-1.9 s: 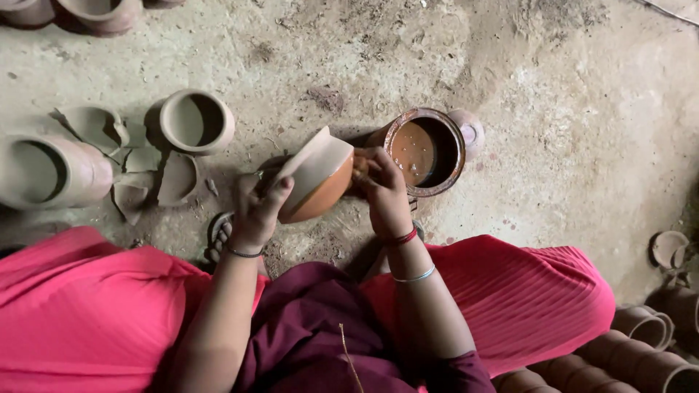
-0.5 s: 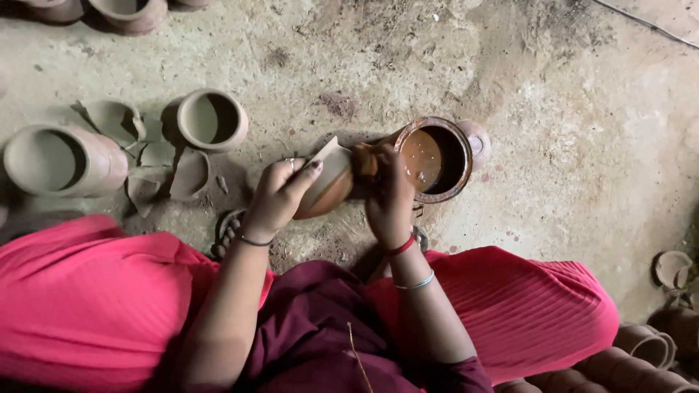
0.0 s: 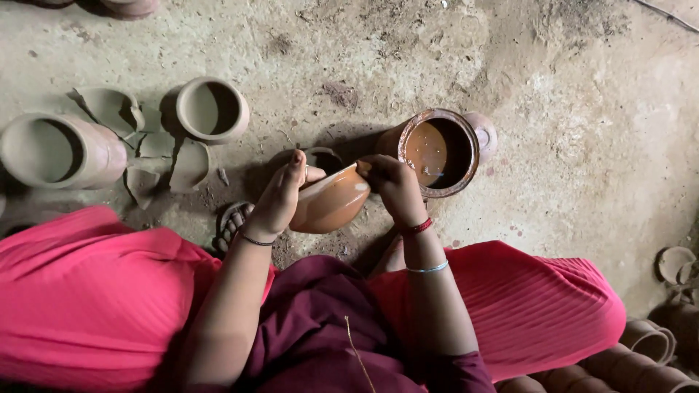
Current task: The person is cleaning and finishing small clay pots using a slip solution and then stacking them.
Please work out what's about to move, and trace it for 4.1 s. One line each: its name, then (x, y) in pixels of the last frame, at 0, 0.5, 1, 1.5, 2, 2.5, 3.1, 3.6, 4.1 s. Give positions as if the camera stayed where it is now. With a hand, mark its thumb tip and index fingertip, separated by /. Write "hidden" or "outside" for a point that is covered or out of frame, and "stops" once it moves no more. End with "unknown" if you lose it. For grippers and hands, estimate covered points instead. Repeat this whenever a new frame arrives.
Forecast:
small clay pot with brown slip coating: (329, 200) (322, 178) (306, 135) (321, 145) (324, 160) (317, 147) (327, 143) (317, 150) (313, 147)
slip-soaked sponge: (365, 168) (323, 185) (339, 172) (343, 178) (337, 156) (343, 156) (345, 173) (335, 173) (335, 170)
left hand: (292, 156)/(322, 185) (258, 146)/(323, 153) (272, 176)/(320, 144) (276, 168)/(322, 138) (344, 215)/(349, 170) (337, 196)/(348, 158) (293, 167)/(336, 141) (325, 186)/(327, 157) (313, 179)/(331, 143)
right hand: (363, 168)/(359, 158) (335, 208)/(319, 183) (350, 181)/(340, 167) (353, 182)/(343, 172) (351, 174)/(340, 156) (355, 173)/(343, 157) (351, 181)/(344, 169) stops

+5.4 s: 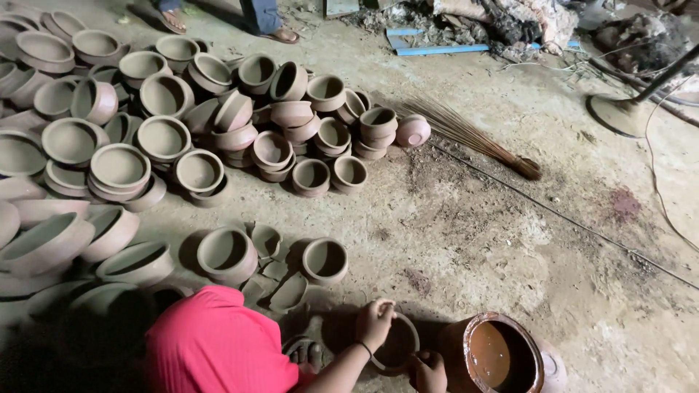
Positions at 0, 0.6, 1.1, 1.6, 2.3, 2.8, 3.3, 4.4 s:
small clay pot with brown slip coating: (393, 341) (383, 343) (386, 352) (384, 347) (377, 350) (382, 359) (390, 352) outside
slip-soaked sponge: (422, 359) (416, 333) hidden hidden hidden outside outside outside
left hand: (392, 305)/(394, 308) (353, 357)/(341, 335) (350, 358)/(360, 333) (355, 363)/(358, 342) (346, 361)/(354, 337) (344, 362)/(339, 343) (344, 367)/(339, 348) (369, 349)/(371, 329)
right hand: (410, 353)/(420, 352) (411, 336)/(421, 327) (374, 336)/(366, 319) (363, 349)/(362, 334) (375, 327)/(363, 315) outside/(408, 376) (404, 371)/(400, 379) outside

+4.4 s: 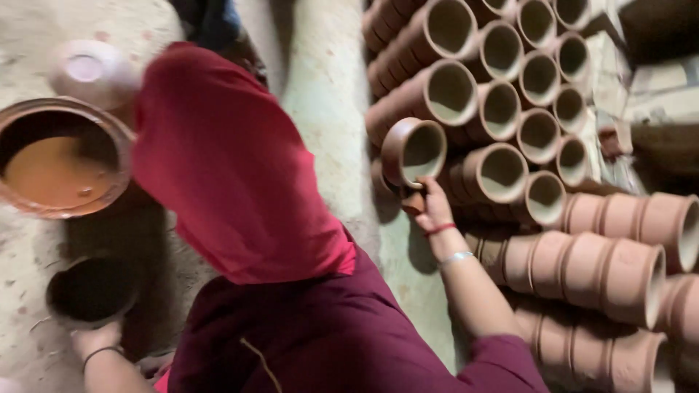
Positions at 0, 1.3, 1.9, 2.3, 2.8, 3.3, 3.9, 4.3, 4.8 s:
small clay pot with brown slip coating: (414, 153) (394, 175) hidden hidden hidden hidden hidden hidden hidden
small pale clay pot: outside outside outside outside outside outside (22, 334) (86, 308) (82, 303)
slip-soaked sponge: (413, 203) (384, 207) (377, 107) outside (68, 190) (57, 196) (39, 172) outside outside
left hand: (124, 317)/(97, 315) (115, 324)/(95, 329) (110, 331)/(74, 327) (61, 361)/(17, 365) outside outside outside (3, 331)/(26, 322) outside/(3, 321)
right hand: (421, 177)/(411, 179) (398, 189)/(394, 192) (390, 113)/(382, 92) outside (76, 191)/(46, 179) (70, 189)/(30, 187) (35, 175)/(23, 175) outside outside

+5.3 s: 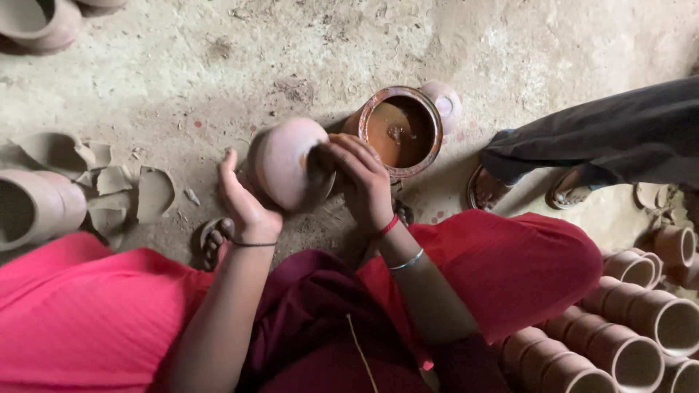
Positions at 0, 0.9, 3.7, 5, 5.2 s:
small pale clay pot: (292, 164) (289, 155) (294, 170) (307, 166) (299, 166)
slip-soaked sponge: (323, 156) (320, 185) (332, 161) (340, 151) (326, 170)
left hand: (226, 151)/(258, 140) (204, 162)/(252, 140) (285, 199)/(296, 188) (299, 154)/(288, 154) (292, 148)/(286, 160)
right hand: (333, 173)/(320, 149) (326, 191)/(314, 175) (323, 167)/(313, 141) (338, 157)/(331, 132) (321, 169)/(318, 145)

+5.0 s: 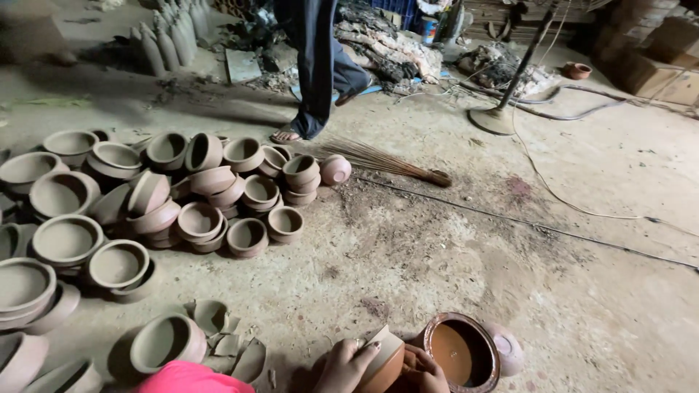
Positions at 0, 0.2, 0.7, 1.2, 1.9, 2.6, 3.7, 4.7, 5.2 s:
small pale clay pot: (379, 361) (372, 366) (373, 372) (378, 375) (371, 351) (388, 367) (374, 357) (378, 350) (378, 346)
slip-soaked sponge: (408, 364) (395, 371) (401, 371) (408, 369) hidden hidden (381, 361) (390, 362) (397, 368)
left hand: (375, 345)/(366, 350) (369, 345)/(362, 360) (357, 334)/(380, 340) (375, 356)/(374, 357) (334, 328)/(357, 324) (357, 346)/(369, 345) (349, 346)/(368, 360) (345, 361)/(387, 351) (330, 345)/(375, 327)
right hand: (407, 369)/(401, 345) (391, 368)/(390, 346) (400, 367)/(397, 343) (402, 370)/(405, 349) (418, 369)/(413, 340) (424, 363)/(423, 339) (394, 378)/(374, 353) (404, 372)/(393, 353) (408, 371)/(396, 356)

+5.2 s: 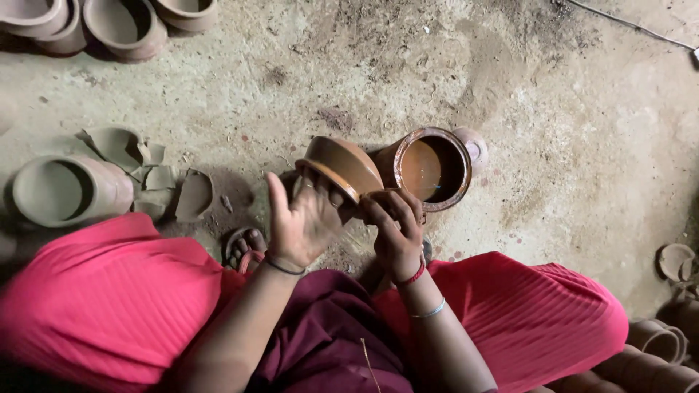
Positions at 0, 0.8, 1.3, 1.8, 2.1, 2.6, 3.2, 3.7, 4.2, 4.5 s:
small pale clay pot: (341, 170) (341, 167) (332, 170) (314, 182) (307, 191) (318, 193) (317, 192) (331, 198) (330, 183) (324, 190)
slip-soaked sponge: (366, 207) (367, 203) (356, 190) (347, 197) (343, 205) (355, 191) (292, 209) (295, 194) (331, 213) (326, 171)
left hand: (280, 179)/(341, 155) (296, 180)/(350, 153) (353, 213)/(350, 172) (305, 180)/(315, 161) (285, 164)/(301, 167) (259, 156)/(280, 154) (237, 173)/(262, 177) (264, 178)/(287, 184) (261, 163)/(275, 174) (268, 167)/(280, 181)
right hand: (378, 210)/(367, 197) (376, 205)/(367, 192) (370, 193)/(361, 176) (355, 207)/(351, 183) (340, 207)/(341, 196) (354, 192)/(362, 180) (303, 215)/(282, 212) (312, 208)/(285, 197) (329, 224)/(325, 202) (320, 177)/(329, 157)

